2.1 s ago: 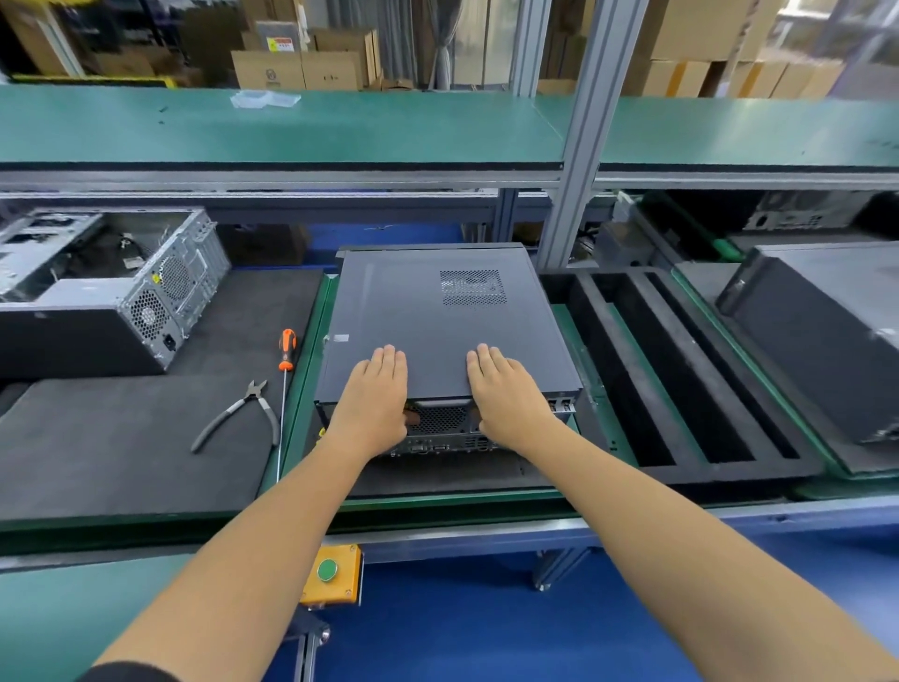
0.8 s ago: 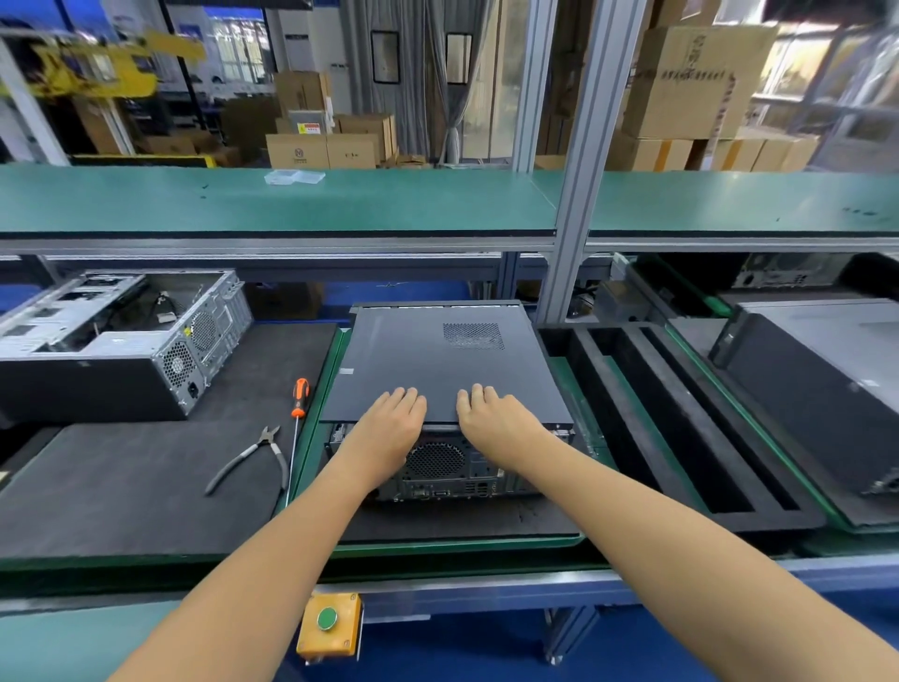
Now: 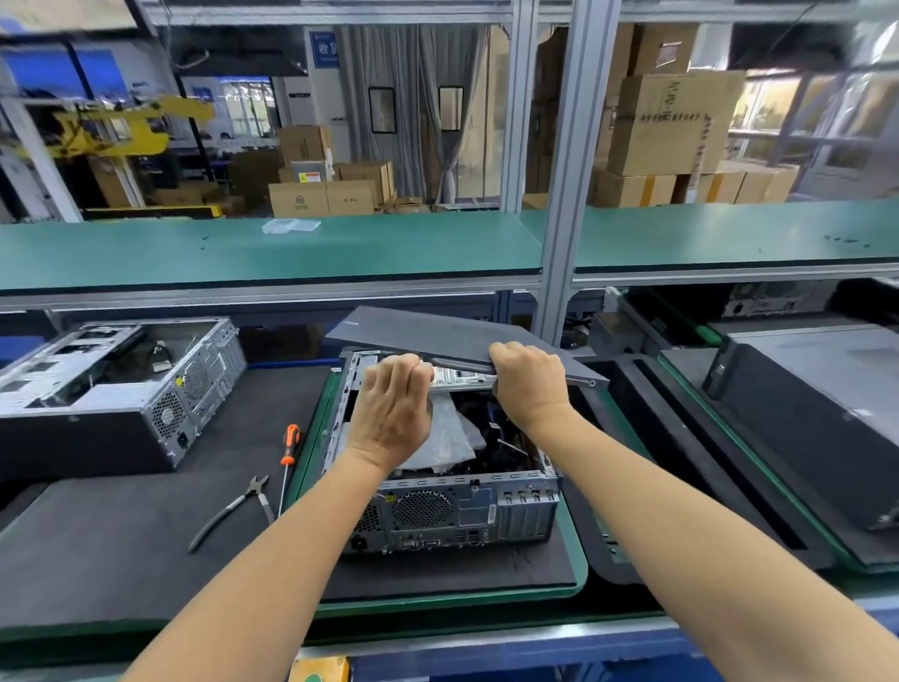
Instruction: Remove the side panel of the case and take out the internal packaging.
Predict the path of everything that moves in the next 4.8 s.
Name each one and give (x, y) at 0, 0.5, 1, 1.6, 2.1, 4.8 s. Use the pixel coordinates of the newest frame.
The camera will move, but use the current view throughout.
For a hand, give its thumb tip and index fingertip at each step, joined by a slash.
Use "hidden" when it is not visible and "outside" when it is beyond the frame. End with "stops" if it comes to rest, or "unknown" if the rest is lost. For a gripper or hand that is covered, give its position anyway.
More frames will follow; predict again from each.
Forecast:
gray metal side panel: (457, 340) (582, 340) (651, 352) (704, 355) (744, 368) (733, 397)
left hand: (416, 388)/(423, 370) (545, 332)/(536, 345) (611, 297)/(610, 307) (748, 305)/(743, 311) (820, 326)/(814, 335) (441, 376)/(438, 385)
right hand: (518, 365)/(504, 367) (653, 381)/(641, 376) (718, 408)/(707, 387) (753, 422)/(764, 426) (778, 439)/(791, 443) (452, 411)/(457, 415)

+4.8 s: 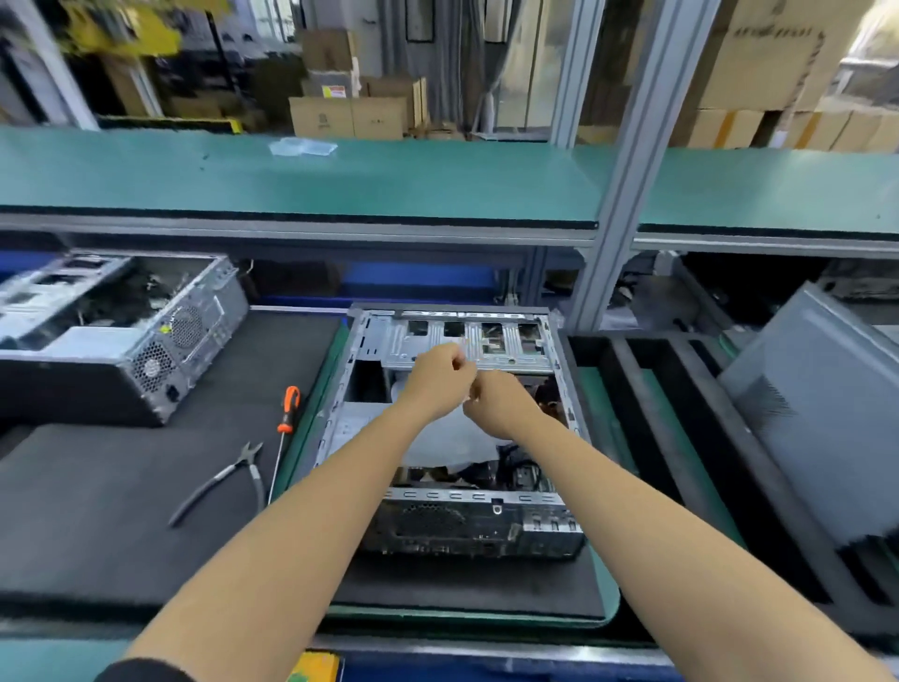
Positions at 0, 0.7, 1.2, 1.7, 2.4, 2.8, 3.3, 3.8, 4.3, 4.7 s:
white foam packaging bag: (449, 439) (446, 438) (450, 413) (428, 485) (212, 677) outside outside outside outside outside
left hand: (465, 362)/(461, 375) (418, 392)/(424, 397) (443, 352)/(436, 365) (436, 409)/(430, 451) (272, 637)/(275, 596) outside outside outside outside outside
right hand: (475, 403)/(481, 406) (468, 402)/(473, 399) (459, 375)/(469, 371) (435, 433)/(430, 447) (269, 667)/(247, 673) outside outside outside outside outside

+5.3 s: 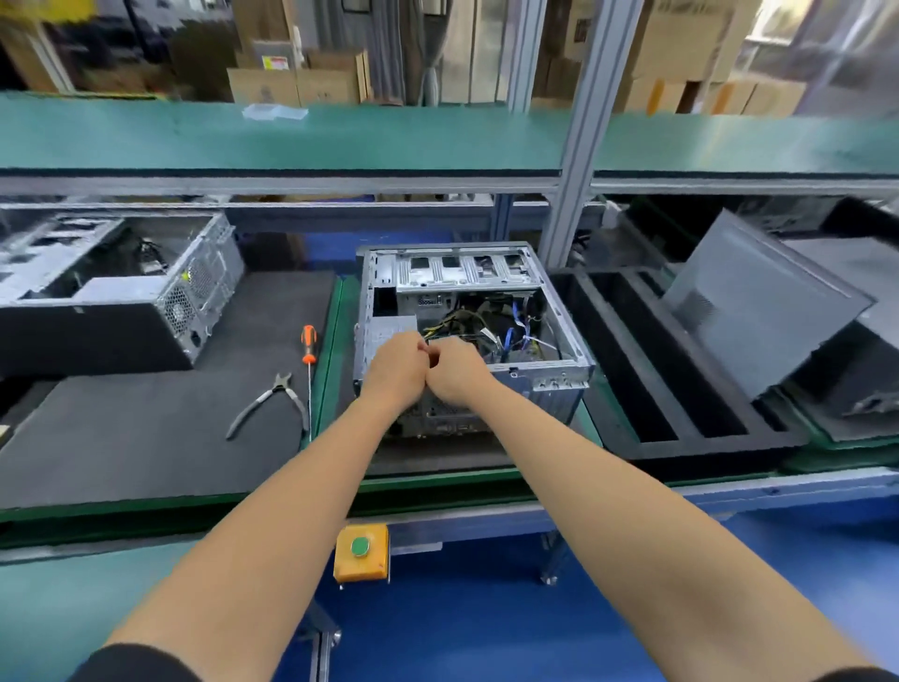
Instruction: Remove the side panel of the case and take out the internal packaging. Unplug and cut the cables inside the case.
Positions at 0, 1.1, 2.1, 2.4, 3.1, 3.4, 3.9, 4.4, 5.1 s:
long orange-handled screwdriver: (309, 363) (309, 363) (309, 363) (310, 358) (342, 317) (339, 283) (423, 142) (413, 189) (343, 312)
left hand: (412, 350)/(423, 359) (453, 308)/(452, 311) (308, 346)/(303, 346) (308, 359)/(297, 357) (339, 318)/(329, 315) (334, 288)/(332, 285) (421, 162)/(424, 154) (411, 196)/(417, 205) (343, 314)/(333, 321)
right hand: (432, 365)/(433, 375) (475, 309)/(469, 312) (358, 284)/(348, 290) (357, 286)/(347, 292) (370, 279)/(359, 286) (413, 257)/(403, 263) (426, 128)/(423, 137) (413, 183)/(420, 204) (363, 246)/(363, 257)

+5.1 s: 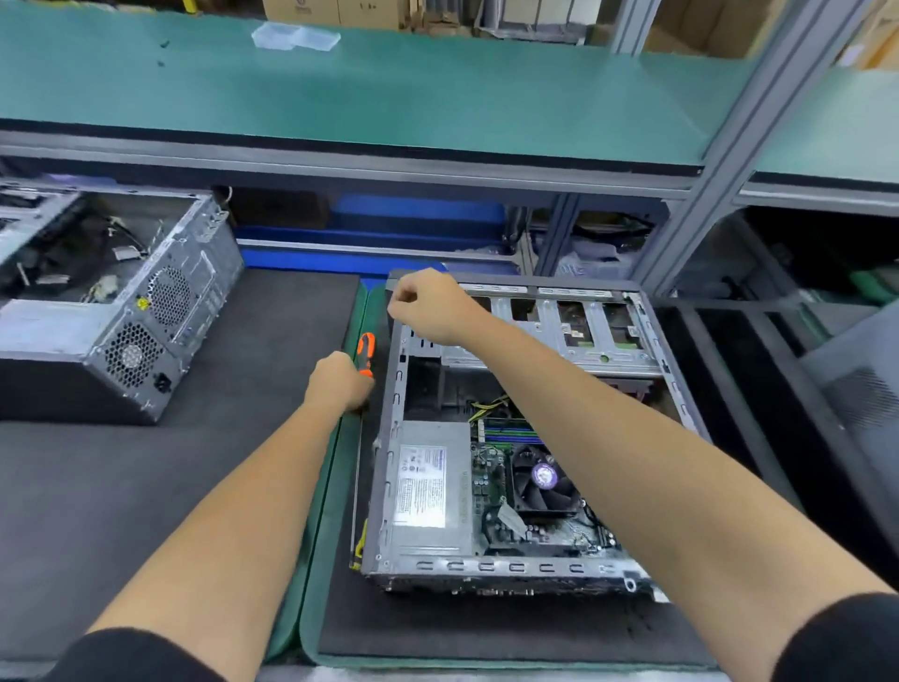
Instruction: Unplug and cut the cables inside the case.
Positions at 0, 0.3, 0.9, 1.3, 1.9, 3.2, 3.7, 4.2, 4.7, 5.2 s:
long orange-handled screwdriver: (364, 377) (378, 390) (388, 365) hidden hidden hidden hidden hidden hidden hidden
left hand: (364, 374)/(349, 382) (369, 387)/(358, 398) (509, 303)/(513, 309) (599, 388)/(616, 363) (602, 386)/(625, 366) (611, 377)/(618, 366) (587, 374)/(614, 358) (590, 378)/(630, 365) (596, 379)/(623, 369) (603, 375)/(615, 362)
right hand: (400, 301)/(400, 316) (418, 314)/(422, 328) (548, 313)/(542, 321) (648, 386)/(644, 381) (631, 400)/(632, 367) (636, 394)/(632, 381) (646, 393)/(644, 394) (613, 394)/(622, 364) (628, 388)/(621, 369) (612, 430)/(612, 422)

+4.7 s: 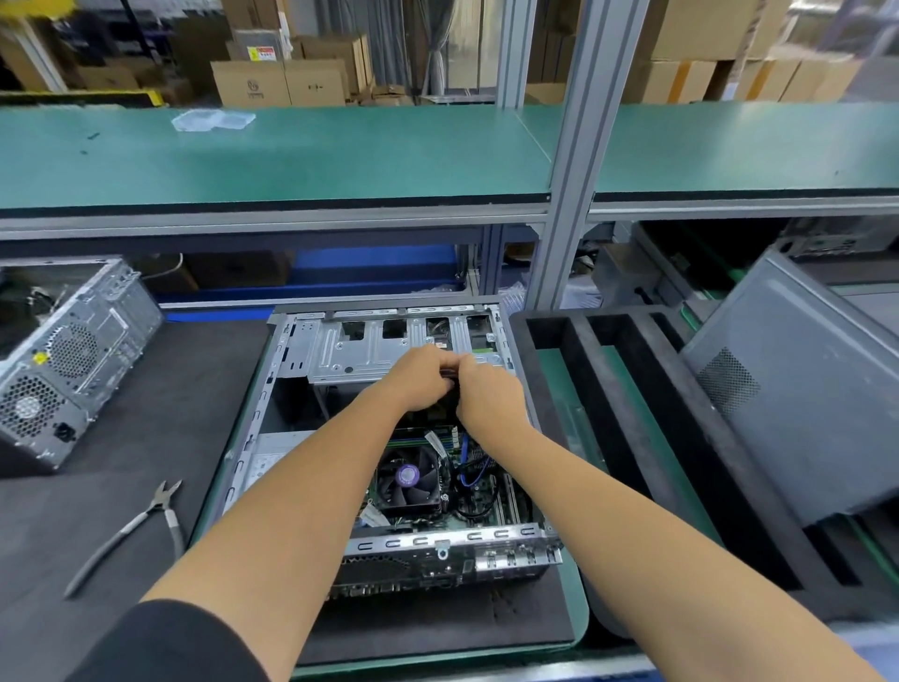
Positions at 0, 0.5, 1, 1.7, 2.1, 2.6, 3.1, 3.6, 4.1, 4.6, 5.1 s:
bundle of blue and black cables: (468, 461) (468, 461) (466, 422) (409, 406) (409, 420) (411, 426) (408, 427) (382, 408) (357, 413) (381, 411) (380, 419)
left hand: (446, 380)/(471, 368) (452, 376)/(466, 363) (468, 446)/(462, 431) (416, 400)/(403, 426) (398, 432)/(407, 439) (397, 434)/(411, 443) (393, 436)/(404, 443) (363, 405)/(384, 417) (338, 409)/(360, 416) (377, 398)/(391, 409) (381, 408)/(389, 417)
right hand: (473, 384)/(468, 369) (460, 423)/(458, 416) (437, 367)/(442, 372) (473, 363)/(463, 371) (474, 418)/(476, 414) (477, 426)/(463, 419) (474, 427)/(466, 423) (430, 429)/(432, 418) (412, 410)/(421, 411) (406, 410)/(420, 413) (421, 408)/(428, 409)

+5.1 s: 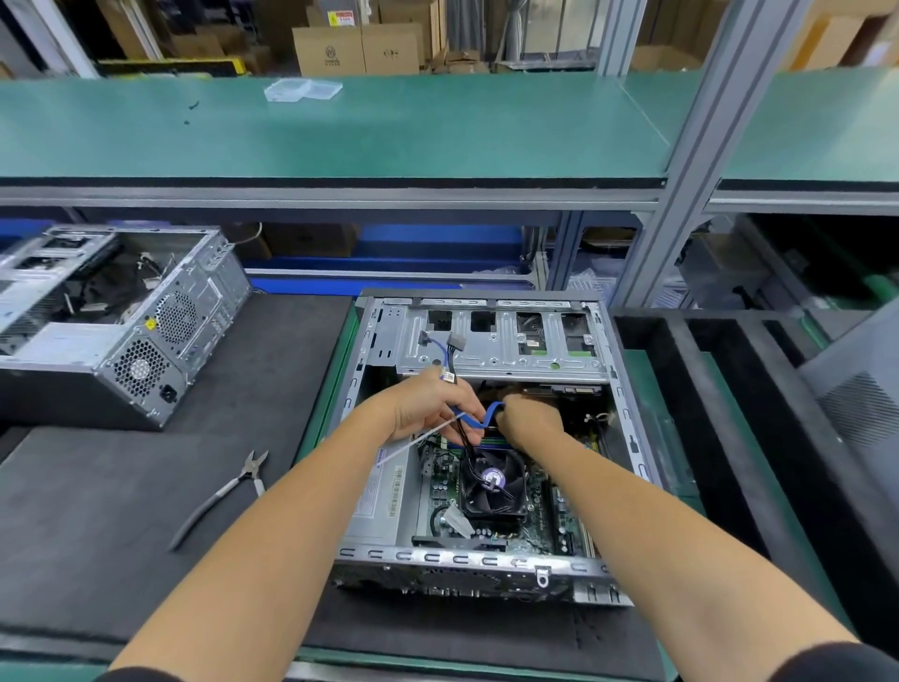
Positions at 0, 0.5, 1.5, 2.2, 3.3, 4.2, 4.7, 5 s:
bundle of blue and black cables: (464, 415) (468, 421) (467, 427) (475, 418) (479, 420) (479, 416) (473, 422) (465, 394)
left hand: (478, 411)/(482, 419) (474, 416)/(478, 425) (473, 425)/(469, 428) (473, 415)/(483, 417) (475, 422)/(472, 431) (474, 422)/(474, 433) (473, 427)/(472, 435) (476, 379)/(483, 387)
right hand: (505, 407)/(510, 408) (509, 411)/(506, 405) (511, 413)/(512, 412) (510, 408)/(513, 424) (509, 411)/(510, 385) (513, 410)/(515, 380) (503, 421)/(511, 422) (497, 427)/(505, 417)

